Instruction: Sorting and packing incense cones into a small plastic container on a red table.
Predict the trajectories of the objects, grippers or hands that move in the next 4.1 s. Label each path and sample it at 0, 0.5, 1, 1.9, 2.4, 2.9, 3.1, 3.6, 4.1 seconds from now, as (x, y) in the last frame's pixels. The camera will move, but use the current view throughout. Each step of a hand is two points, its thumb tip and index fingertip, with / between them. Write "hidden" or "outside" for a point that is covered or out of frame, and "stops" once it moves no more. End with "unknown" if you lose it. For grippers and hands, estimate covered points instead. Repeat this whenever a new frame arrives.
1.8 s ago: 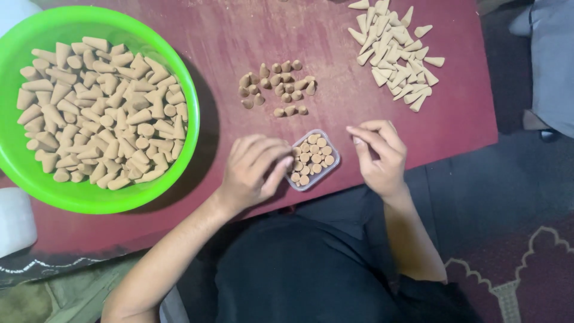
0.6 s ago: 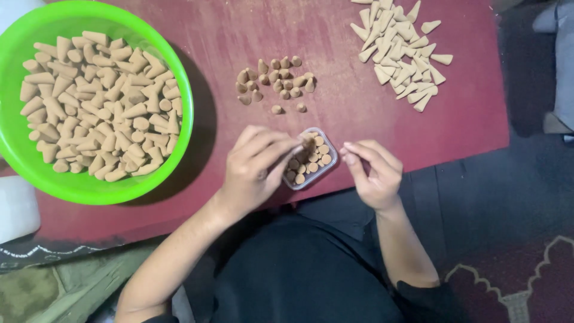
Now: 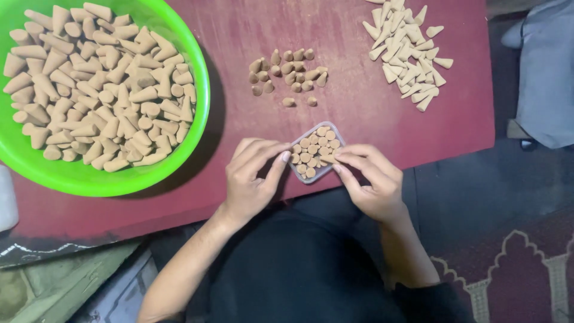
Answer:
pale incense cone: hidden hidden hidden hidden (397, 69) (343, 164) (327, 171) (318, 167) (322, 167)
left hand: (285, 152)/(290, 145) (271, 148)/(270, 137) (276, 148)/(276, 137) (255, 146)/(255, 140) (250, 141)/(251, 133) (277, 166)/(279, 159) (272, 160)/(276, 153) (263, 152)/(262, 142) (271, 155)/(269, 145)
right hand: (334, 162)/(335, 155) (322, 160)/(315, 161) (321, 159)/(315, 156) (415, 98)/(423, 81) (393, 65)/(400, 59) (339, 167)/(346, 151) (326, 171)/(325, 168) (315, 176)/(317, 168) (413, 106)/(417, 97)

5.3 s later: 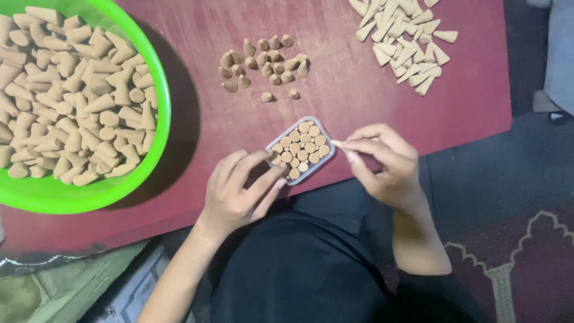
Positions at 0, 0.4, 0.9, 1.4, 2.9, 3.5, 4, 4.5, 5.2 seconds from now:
clear plastic container: (300, 150) (300, 150) (300, 150) (300, 150) (304, 151) (278, 165) (287, 183) (301, 188) (281, 171)
pale incense cone: (338, 144) (314, 167) (307, 166) hidden hidden hidden hidden hidden hidden
pale incense cone: hidden hidden hidden hidden (390, 100) (383, 90) stops
left hand: (280, 179)/(281, 167) (290, 181)/(302, 170) (293, 179)/(301, 171) (275, 179)/(263, 155) (313, 175)/(319, 147) (290, 204)/(256, 147) (272, 235)/(262, 185) (280, 215)/(286, 191) (279, 202)/(269, 168)
right hand: (344, 151)/(342, 147) (322, 169)/(315, 168) (318, 171)/(308, 167) (311, 171)/(303, 169) (393, 102)/(399, 99) (309, 188)/(331, 150) (285, 198)/(309, 177) (309, 211)/(310, 185) (300, 193)/(297, 174)

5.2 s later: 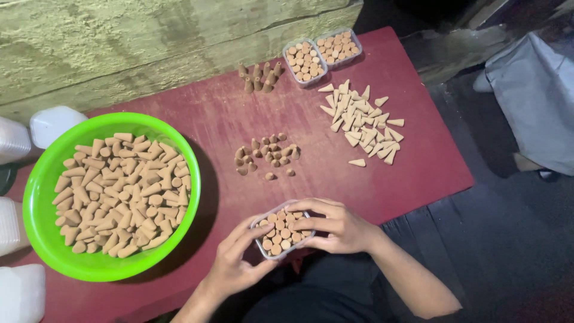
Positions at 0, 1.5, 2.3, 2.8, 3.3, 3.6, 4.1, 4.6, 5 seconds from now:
clear plastic container: (282, 231) (337, 37) stops
left hand: (282, 256)/(271, 226) (252, 218)/(243, 206) (247, 233)/(241, 220) (223, 240)/(217, 233) (222, 241)/(215, 232) (222, 241)/(214, 230) (224, 244)/(217, 236) (159, 287)/(163, 287) outside
right hand: (297, 245)/(293, 228) (349, 55)/(357, 33) (338, 151)/(342, 126) (354, 159)/(355, 144) (365, 152)/(356, 142) (368, 148)/(360, 143) (361, 154)/(359, 150) (362, 150)/(362, 144) (357, 151)/(354, 146)

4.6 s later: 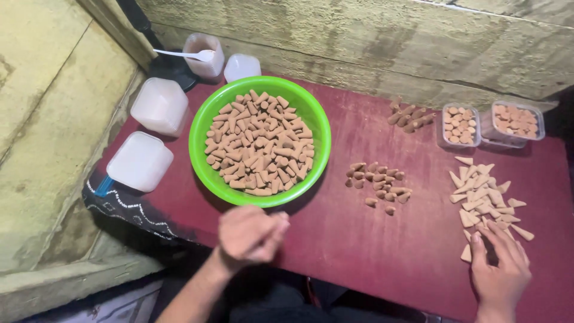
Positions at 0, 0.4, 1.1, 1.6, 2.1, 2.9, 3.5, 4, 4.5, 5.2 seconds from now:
clear plastic container: hidden (160, 97) (256, 139) (390, 243) (395, 243) stops
left hand: (284, 222)/(282, 225) (174, 106)/(147, 91) (288, 168)/(274, 135) (406, 276)/(419, 240) (380, 186)/(390, 173) (370, 178)/(375, 173) (381, 189)/(384, 189) (411, 236)/(418, 239) (413, 238)/(418, 237) (394, 236)/(404, 226)

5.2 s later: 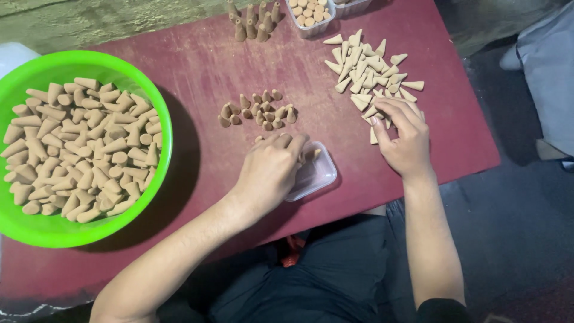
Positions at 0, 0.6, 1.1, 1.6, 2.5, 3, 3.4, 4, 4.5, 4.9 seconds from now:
brown incense cone: hidden (289, 115) (289, 115) (282, 117) (281, 166) stops
left hand: (295, 168)/(297, 153) (272, 134)/(273, 126) (227, 117)/(225, 106) (227, 119)/(224, 107) stops
right hand: (372, 116)/(373, 106) (372, 115)/(372, 107) (324, 131)/(317, 118) (277, 119)/(269, 113) (277, 174)/(277, 168) (291, 168)/(285, 156) (309, 167)/(299, 159) (282, 136)/(274, 125) (262, 111)/(265, 110) (263, 112)/(268, 111)

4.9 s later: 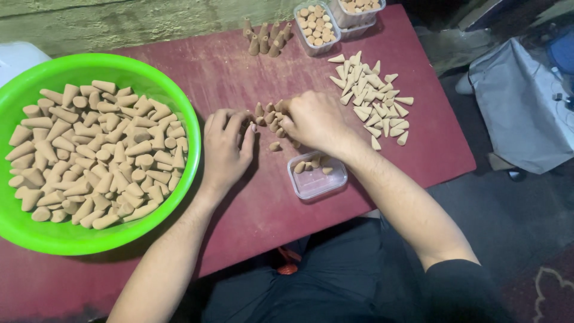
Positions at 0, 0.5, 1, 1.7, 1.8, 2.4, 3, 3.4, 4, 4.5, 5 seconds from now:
brown incense cone: (282, 118) (314, 165) (313, 174) stops
brown incense cone: hidden hidden hidden hidden hidden (280, 105) (320, 136) (327, 178) (318, 177) (315, 178) (322, 183)
brown incense cone: hidden hidden hidden hidden hidden hidden hidden (340, 179) (381, 177) (370, 181) (361, 167)
left hand: (251, 126)/(251, 116) (252, 125)/(252, 117) (254, 127)/(254, 117) (251, 125)/(252, 114) (250, 125)/(253, 115) (251, 124)/(249, 110) (260, 125)/(260, 115) (322, 184)/(326, 168) (311, 179)/(312, 173) (310, 184)/(311, 176) (280, 139)/(286, 130)
right hand: (284, 119)/(286, 118) (335, 166)/(320, 164) (328, 179)/(319, 178) (322, 172)/(316, 168) (325, 165)/(320, 162) (287, 106)/(279, 105) (331, 137)/(323, 134) (336, 173)/(327, 172) (386, 174)/(390, 165) (377, 183)/(378, 175) (367, 168)/(370, 160)

